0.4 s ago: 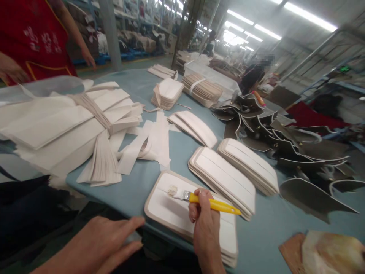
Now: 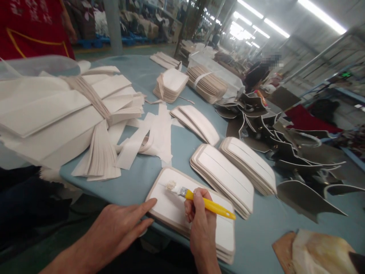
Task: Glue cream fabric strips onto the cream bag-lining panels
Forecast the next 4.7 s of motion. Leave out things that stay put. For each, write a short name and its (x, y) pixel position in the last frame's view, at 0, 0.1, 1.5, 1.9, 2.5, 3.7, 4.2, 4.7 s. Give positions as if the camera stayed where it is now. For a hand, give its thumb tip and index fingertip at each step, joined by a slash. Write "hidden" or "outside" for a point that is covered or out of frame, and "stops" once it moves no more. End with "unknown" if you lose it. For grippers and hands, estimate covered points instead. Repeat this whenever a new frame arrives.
yellow-handled glue brush: (201, 201) (200, 201) (238, 223) (269, 240) (239, 230) (240, 266) (203, 250) (209, 208)
cream fabric strip: (149, 244) (148, 244) hidden hidden (145, 230) (122, 243) (178, 225) (194, 213)
right hand: (198, 188)/(192, 200) (197, 188)/(192, 199) (233, 210)/(229, 221) (262, 225)/(257, 237) (231, 214)/(230, 224) (224, 242)/(210, 230) (188, 233)/(186, 237) (197, 203)/(199, 207)

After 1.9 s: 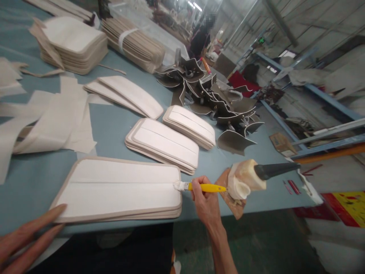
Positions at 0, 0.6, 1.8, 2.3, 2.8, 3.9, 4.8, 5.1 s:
yellow-handled glue brush: (200, 187) (171, 193) (134, 237) (104, 241) (126, 189) (107, 184) (108, 179) (109, 176)
cream fabric strip: hidden (46, 254) outside (54, 234) (106, 203) (101, 201) (124, 208) (124, 212)
right hand: (193, 179)/(193, 189) (162, 182)/(166, 190) (116, 223)/(107, 217) (76, 235)/(75, 241) (109, 190)/(113, 194) (98, 187)/(97, 192) (100, 182)/(98, 183) (103, 182)/(98, 182)

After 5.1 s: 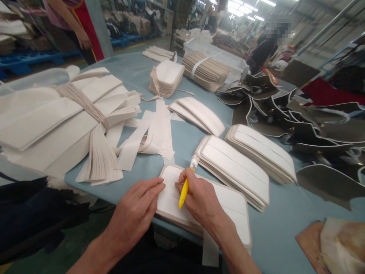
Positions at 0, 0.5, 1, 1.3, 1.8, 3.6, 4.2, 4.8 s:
yellow-handled glue brush: (188, 182) (187, 182) (186, 181) (186, 183) (232, 200) (261, 213) stops
cream fabric strip: (206, 225) (208, 231) (210, 234) (210, 234) (198, 202) (202, 197) (200, 202) (203, 201)
left hand: (154, 194)/(165, 187) (164, 186)/(167, 183) stops
right hand: (183, 186)/(180, 185) (184, 189)/(179, 183) (185, 189)/(178, 181) (184, 189)/(179, 182) (216, 197)/(221, 198) (246, 203)/(247, 211) (245, 205)/(246, 212) (242, 207)/(245, 212)

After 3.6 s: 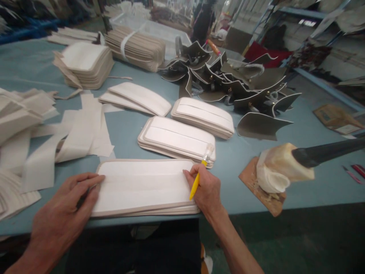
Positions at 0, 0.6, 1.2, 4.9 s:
yellow-handled glue brush: (200, 173) (197, 174) (195, 173) (209, 177)
right hand: (187, 170)/(190, 176) (181, 172)/(189, 177) (177, 176)/(188, 178) (195, 175)/(197, 175)

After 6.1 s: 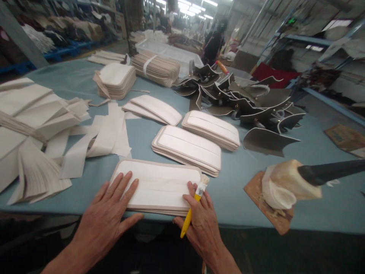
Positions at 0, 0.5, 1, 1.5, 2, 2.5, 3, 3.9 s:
yellow-handled glue brush: (194, 205) (155, 209) (201, 211) (184, 162) (179, 164) (234, 166) (227, 164) (284, 177)
cream lining panel with beige edge: (189, 146) (189, 146) (189, 146) (189, 146) (189, 146) (189, 146) (190, 145) (206, 141)
left hand: (141, 214)/(140, 181) (132, 209)/(132, 181) (128, 204)/(130, 177) (168, 166)/(170, 161) (154, 160)/(160, 154) (157, 140)/(153, 135) (164, 140)/(159, 134) (161, 119)/(162, 119)
right hand: (180, 215)/(183, 200) (142, 226)/(146, 204) (187, 214)/(189, 200) (177, 164)/(175, 154) (178, 167)/(170, 159) (222, 161)/(222, 158) (216, 159)/(220, 160) (240, 163)/(264, 179)

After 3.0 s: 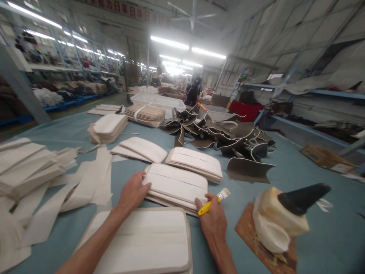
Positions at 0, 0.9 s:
yellow-handled glue brush: (213, 202) (219, 224)
left hand: (150, 181)/(146, 175) (143, 164)/(146, 162)
right hand: (201, 197)/(206, 197) (192, 211)/(210, 226)

